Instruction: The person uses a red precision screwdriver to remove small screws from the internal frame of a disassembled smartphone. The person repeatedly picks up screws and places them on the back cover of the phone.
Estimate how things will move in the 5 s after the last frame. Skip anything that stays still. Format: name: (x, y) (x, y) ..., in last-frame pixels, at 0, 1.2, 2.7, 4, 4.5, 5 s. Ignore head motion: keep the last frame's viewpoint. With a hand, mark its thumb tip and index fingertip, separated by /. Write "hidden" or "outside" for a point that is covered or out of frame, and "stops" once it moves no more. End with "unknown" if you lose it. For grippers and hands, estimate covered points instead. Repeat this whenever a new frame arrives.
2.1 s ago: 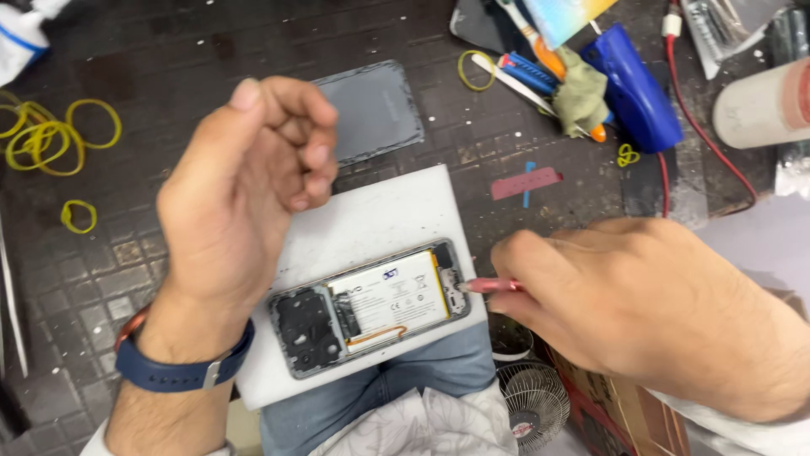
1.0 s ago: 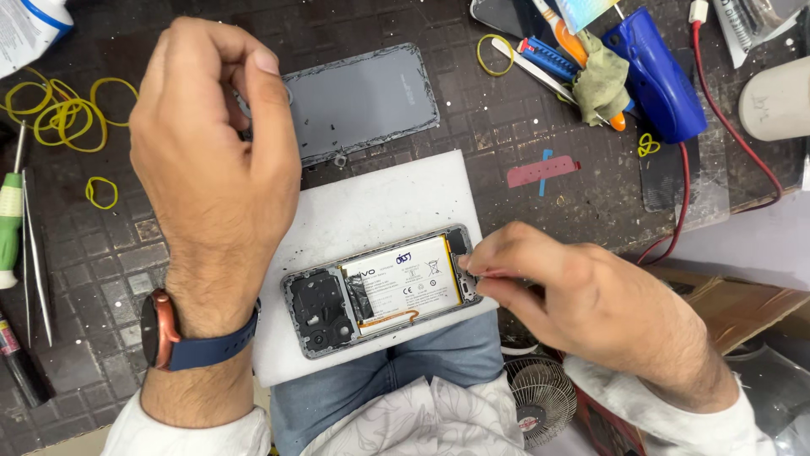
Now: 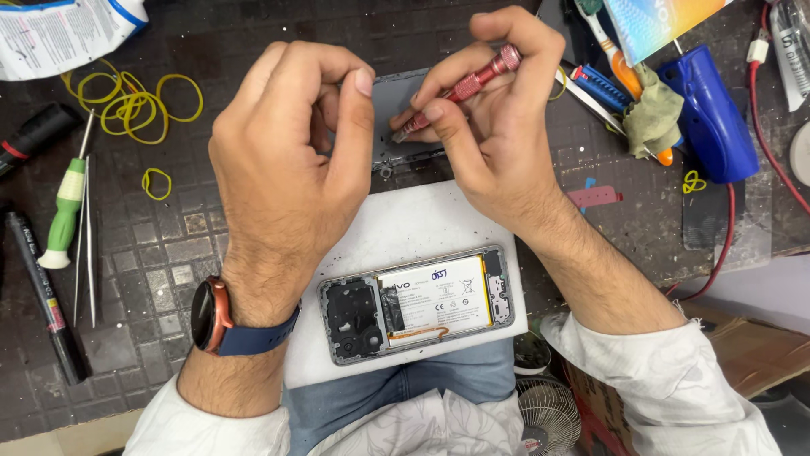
red precision screwdriver: (461, 91) (616, 292) (607, 324) (546, 335) (563, 344) (582, 338)
left hand: (362, 72)/(353, 82) (370, 89)/(366, 102) (365, 95)/(365, 107) (364, 97)/(362, 105) (372, 97)/(368, 109) (375, 97)/(370, 106)
right hand: (430, 101)/(480, 29) (579, 290)/(675, 245) (551, 313)/(658, 303) (539, 340)/(565, 337) (576, 374)/(596, 351) (560, 360)/(609, 340)

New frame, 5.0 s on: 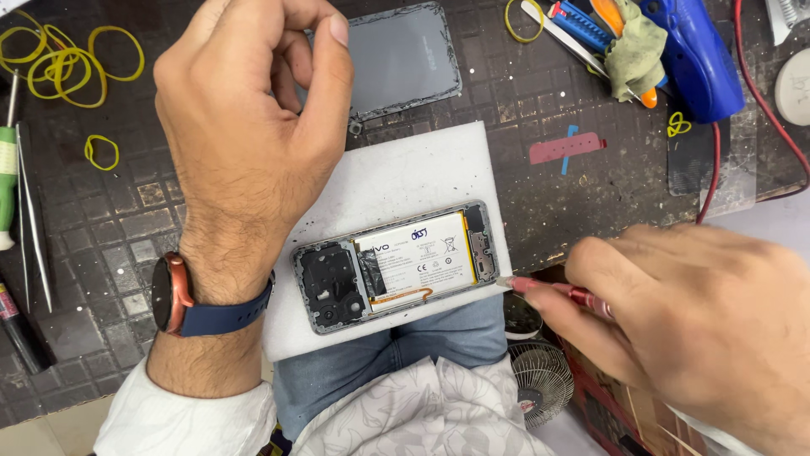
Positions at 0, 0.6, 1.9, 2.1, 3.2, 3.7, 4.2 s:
red precision screwdriver: (567, 294) (517, 286) (567, 294) (563, 305) (559, 303) (629, 200) (333, 3)
left hand: (328, 29)/(323, 41) (328, 30)/(319, 44) (329, 29)/(319, 45) (330, 29)/(317, 41) (270, 15)/(273, 33) outside/(247, 24) outside
right hand: (545, 318)/(594, 295) (527, 334)/(534, 290) (536, 287)/(626, 294) (539, 302)/(636, 307) (514, 290)/(613, 303) (564, 194)/(760, 170) (320, 50)/outside

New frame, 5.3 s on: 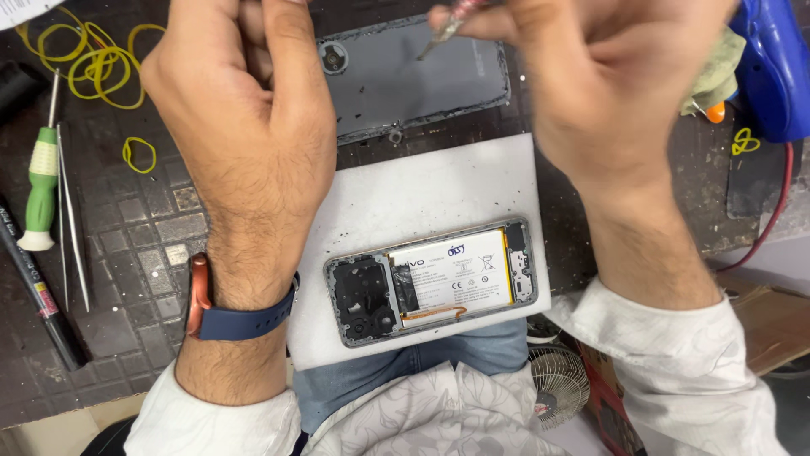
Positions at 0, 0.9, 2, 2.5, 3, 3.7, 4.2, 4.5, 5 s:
red precision screwdriver: hidden (626, 299) (632, 300) (626, 323) (569, 338) (582, 331) (597, 323) (600, 329) (604, 336)
left hand: outside/(288, 31) (303, 15)/(302, 64) (302, 17)/(303, 78) (297, 18)/(302, 81) (216, 3)/(214, 87) (80, 3)/(132, 65) (127, 1)/(152, 77) outside/(172, 81) outside/(195, 84)

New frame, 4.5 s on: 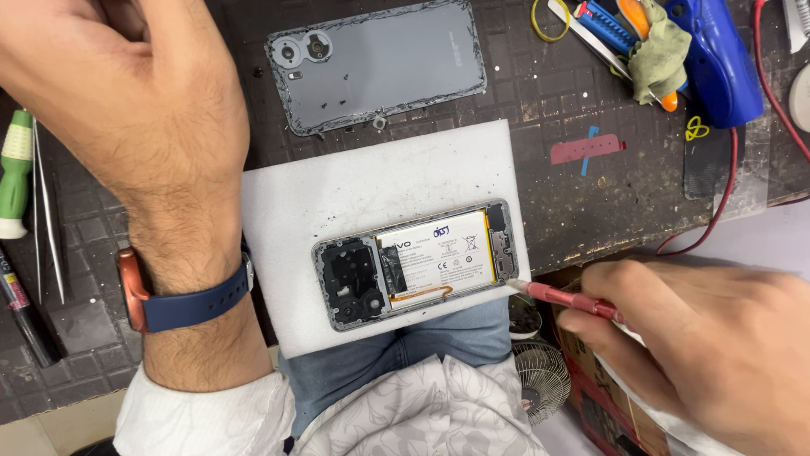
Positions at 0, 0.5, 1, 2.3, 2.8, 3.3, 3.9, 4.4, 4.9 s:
red precision screwdriver: (575, 301) (579, 308) (567, 303) (381, 7) (377, 12) (332, 156) (331, 162) stops
left hand: outside/(156, 61) outside/(179, 65) (168, 1)/(170, 61) outside/(191, 41) outside/(207, 56) outside/(205, 54) (205, 4)/(219, 70) (207, 18)/(221, 69) (215, 25)/(226, 70)
right hand: (579, 322)/(611, 296) (561, 323)/(618, 310) (553, 317)/(607, 315) (358, 39)/outside (365, 33)/outside (328, 207)/(311, 75) (317, 204)/(311, 97) stops

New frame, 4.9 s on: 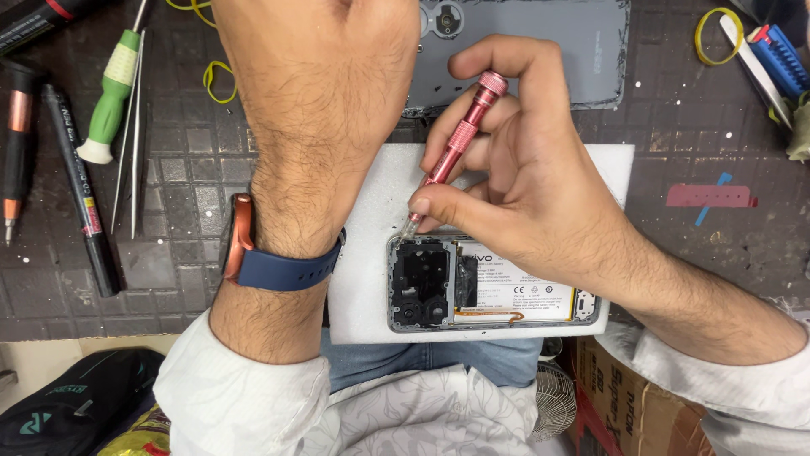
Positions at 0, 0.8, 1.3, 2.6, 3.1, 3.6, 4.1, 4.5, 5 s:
red precision screwdriver: (454, 147) (454, 146) (455, 154) (461, 190) (464, 184) (459, 191) (466, 197) (465, 206) (462, 208)
left hand: outside/(372, 15) outside/(368, 12) outside/(370, 9) (426, 339)/(383, 276) (443, 347)/(391, 277) (448, 341)/(392, 269) stops
right hand: (424, 192)/(459, 75) (429, 191)/(454, 76) (426, 199)/(454, 77) (425, 227)/(466, 134) (425, 224)/(464, 120) (420, 232)/(463, 128) (422, 233)/(473, 134) (420, 244)/(476, 145) (420, 242)/(472, 153)

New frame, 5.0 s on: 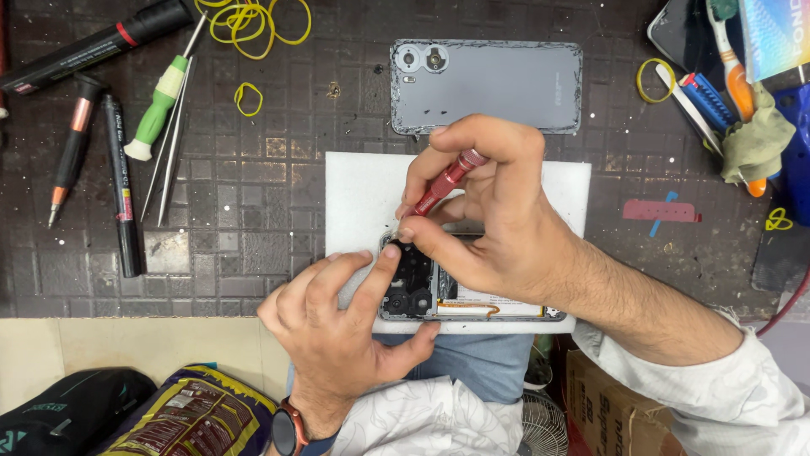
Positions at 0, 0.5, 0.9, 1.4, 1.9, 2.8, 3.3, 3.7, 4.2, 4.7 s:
red precision screwdriver: (442, 186) (422, 225) (423, 221) (434, 203) (447, 228) (449, 235) (345, 285) hidden hidden hidden
left hand: (439, 318)/(390, 252) (441, 316)/(388, 252) (443, 316)/(388, 250) (443, 316)/(391, 251) (443, 316)/(381, 257) (441, 317)/(371, 256) (410, 309)/(341, 253) (298, 153)/(324, 150) outside outside
right hand: (411, 221)/(446, 138) (405, 245)/(414, 193) (407, 247)/(415, 193) (405, 228)/(435, 160) (404, 262)/(378, 242) (410, 255)/(384, 243) (369, 337)/(281, 309) (413, 310)/(424, 260) (402, 260)/(434, 226) (410, 285)/(430, 249)

